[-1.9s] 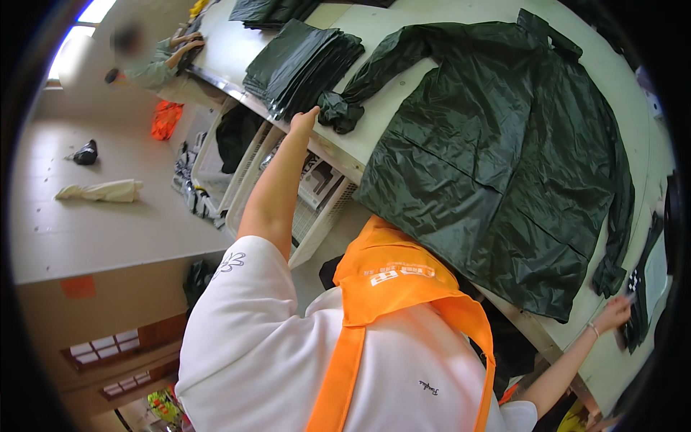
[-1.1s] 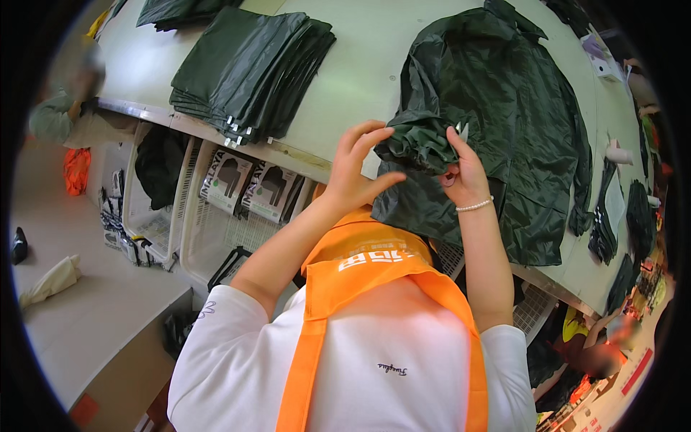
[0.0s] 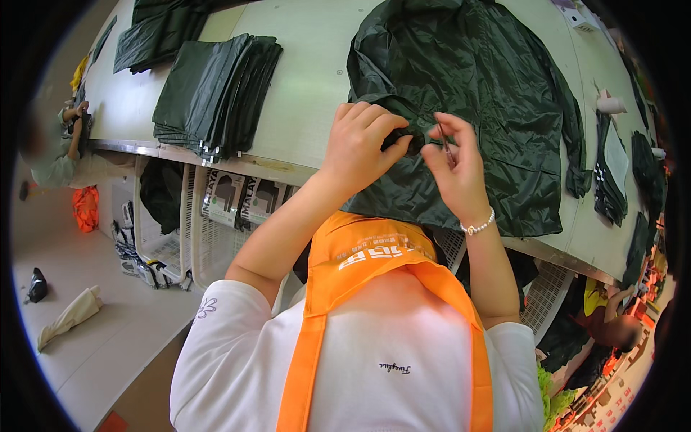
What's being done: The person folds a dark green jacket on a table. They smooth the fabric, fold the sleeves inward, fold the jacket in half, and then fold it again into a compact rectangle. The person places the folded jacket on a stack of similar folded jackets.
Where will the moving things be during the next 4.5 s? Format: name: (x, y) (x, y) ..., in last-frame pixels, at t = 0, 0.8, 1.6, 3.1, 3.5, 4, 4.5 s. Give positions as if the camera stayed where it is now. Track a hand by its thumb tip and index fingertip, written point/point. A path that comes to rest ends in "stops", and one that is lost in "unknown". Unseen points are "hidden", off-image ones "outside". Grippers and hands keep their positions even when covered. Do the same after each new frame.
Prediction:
dark green jacket: (464, 113) (466, 109) (464, 99) (464, 94) (463, 94) (454, 109) (491, 139)
small thread snips: (445, 143) (443, 144) (461, 114) (463, 149) (432, 145) (436, 169) (555, 233)
left hand: (402, 139)/(402, 127) (411, 147)/(405, 135) (393, 101)/(393, 109) (385, 132)/(377, 122) (397, 144)/(389, 135) (319, 149)/(321, 129) (495, 209)/(505, 176)
right hand: (428, 145)/(436, 128) (436, 146)/(441, 137) (442, 125)/(438, 122) (453, 154)/(466, 135) (430, 156)/(436, 145) (426, 176)/(440, 161) (552, 231)/(557, 220)

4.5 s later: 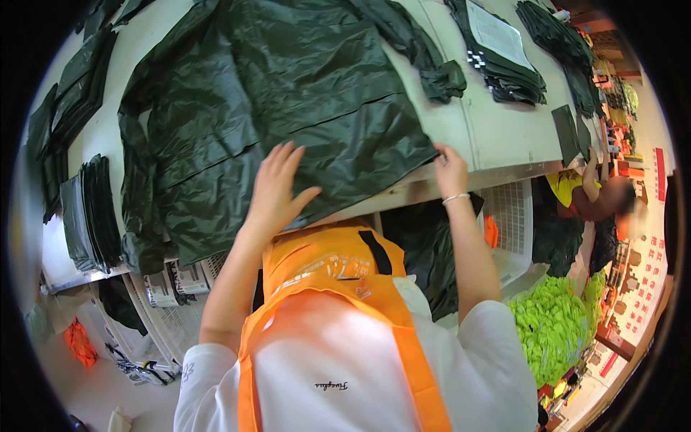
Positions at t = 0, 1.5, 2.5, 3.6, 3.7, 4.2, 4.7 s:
dark green jacket: (275, 119) (357, 66) (366, 66) (355, 69) (335, 75) (346, 70) (337, 77)
small thread snips: (443, 159) (506, 90) (510, 89) (499, 92) (494, 99) (517, 69) hidden
left hand: (311, 188)/(298, 147) (457, 95)/(455, 94) (463, 91)/(459, 91) (456, 73)/(455, 79) (441, 82)/(438, 89) (436, 101)/(416, 73) (465, 105)/(443, 85)
right hand: (437, 158)/(437, 143) (467, 97)/(468, 96) (475, 100)/(478, 100) (465, 112)/(466, 107) (458, 114)/(461, 109) (471, 82)/(464, 87) (469, 76)/(475, 77)

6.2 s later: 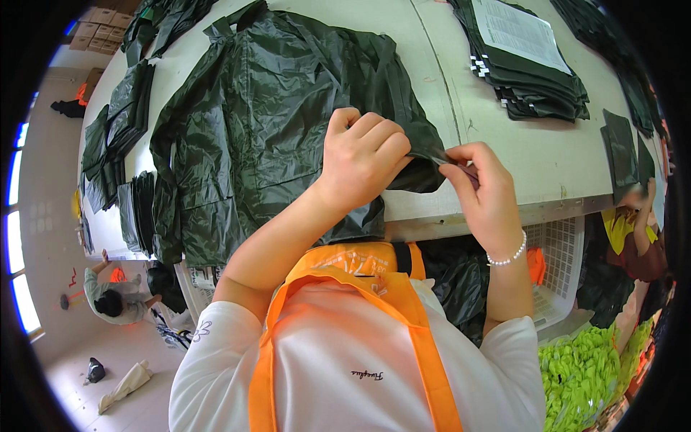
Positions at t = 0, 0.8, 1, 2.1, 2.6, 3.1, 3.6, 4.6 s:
dark green jacket: (275, 130) (256, 141) (252, 150) (213, 355) (193, 361) (227, 174) (225, 150) (227, 136)
small thread snips: (459, 168) (520, 133) (531, 127) stops
left hand: (402, 153)/(398, 150) (340, 232)/(336, 207) (299, 140)/(298, 135) (129, 403)/(133, 389) (167, 360)/(164, 346) (195, 231)/(169, 230) (151, 171)/(134, 170) (175, 154)/(160, 147)
right hand: (444, 168)/(455, 161) (481, 109)/(493, 104) (353, 111)/(355, 96) (387, 327)/(390, 312) (253, 124)/(314, 8) (257, 110)/(250, 89) (316, 67)/(317, 57) (368, 56)/(391, 40)

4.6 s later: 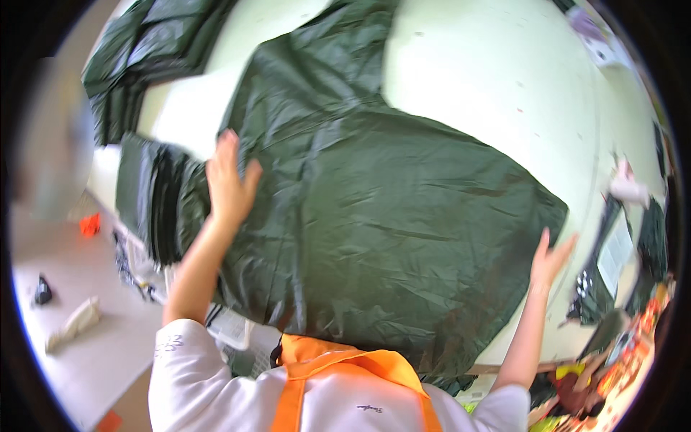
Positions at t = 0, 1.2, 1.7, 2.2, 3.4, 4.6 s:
dark green jacket: (378, 221) (349, 265) (375, 257) (372, 252) (401, 225) (368, 227)
left hand: (253, 162)/(230, 135) (217, 238)/(197, 223) (214, 243)/(207, 240) (244, 290)/(249, 285) (227, 227)/(219, 230) (224, 229)/(220, 225)
right hand: (546, 234)/(566, 233) (500, 343)/(516, 340) (506, 348)/(510, 345) (462, 371)/(464, 366) (537, 301)/(539, 304) (392, 321)/(400, 317)

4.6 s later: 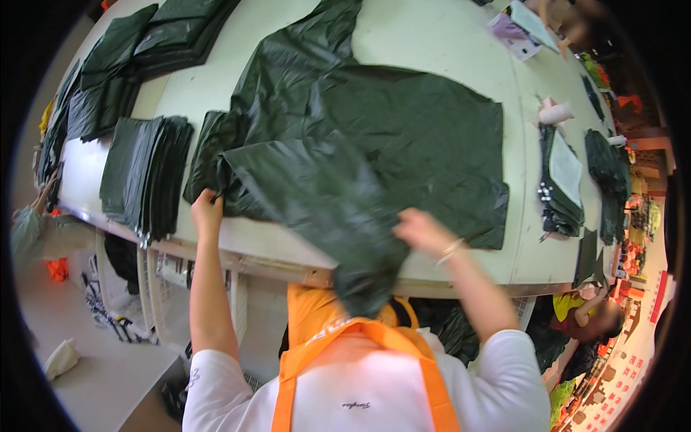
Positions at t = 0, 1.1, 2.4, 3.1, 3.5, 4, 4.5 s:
dark green jacket: (356, 157) (391, 164) (370, 153) (370, 177) (356, 197) (308, 179) (318, 188)
left hand: (219, 196)/(214, 194) (351, 173)/(351, 141) (301, 51)/(269, 40) (253, 200)/(247, 176) (256, 222)/(251, 211) (263, 231)/(261, 218) (267, 211)/(255, 199)
right hand: (395, 232)/(400, 232) (500, 226)/(498, 226) (471, 105)/(462, 81) (458, 253)/(460, 227) (472, 252)/(471, 228) (229, 78)/(225, 69) (604, 84)/(595, 76)

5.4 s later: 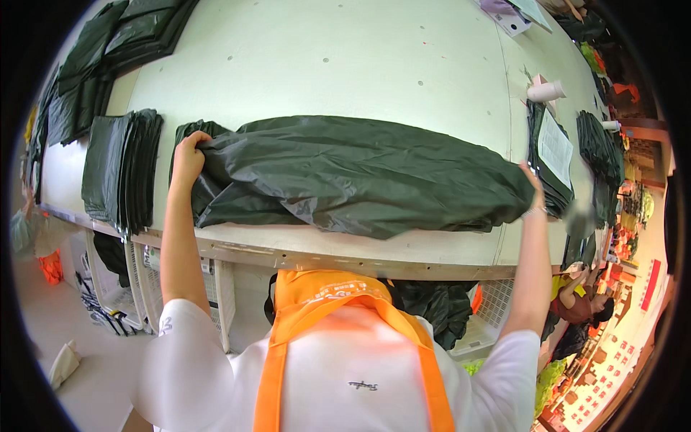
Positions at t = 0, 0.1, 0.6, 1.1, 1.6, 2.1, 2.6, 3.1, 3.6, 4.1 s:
dark green jacket: (356, 175) (350, 175) (370, 181) (331, 174) (306, 168) (305, 178) (316, 182) (328, 188) stops
small thread snips: (532, 212) (532, 212) (532, 212) (504, 217) (512, 220) (406, 172) (190, 119) (191, 124) (301, 65) (293, 68)
left hand: (196, 152)/(206, 140) (209, 138)/(209, 109) (293, 176)/(281, 141) (309, 175)/(291, 140) (191, 133)/(186, 136) (203, 130)/(198, 132) (193, 127)/(192, 131) (190, 126)/(191, 130) (170, 245)/(162, 250) (241, 144)/(218, 120)
right hand: (525, 165)/(516, 166) (510, 164)/(501, 172) (505, 176)/(497, 172) (509, 217)/(509, 215) (508, 221)/(512, 222) (292, 84)/(295, 82) (206, 122)/(216, 110) (205, 127)/(214, 117) (306, 70)/(315, 59) (305, 180)/(313, 152)

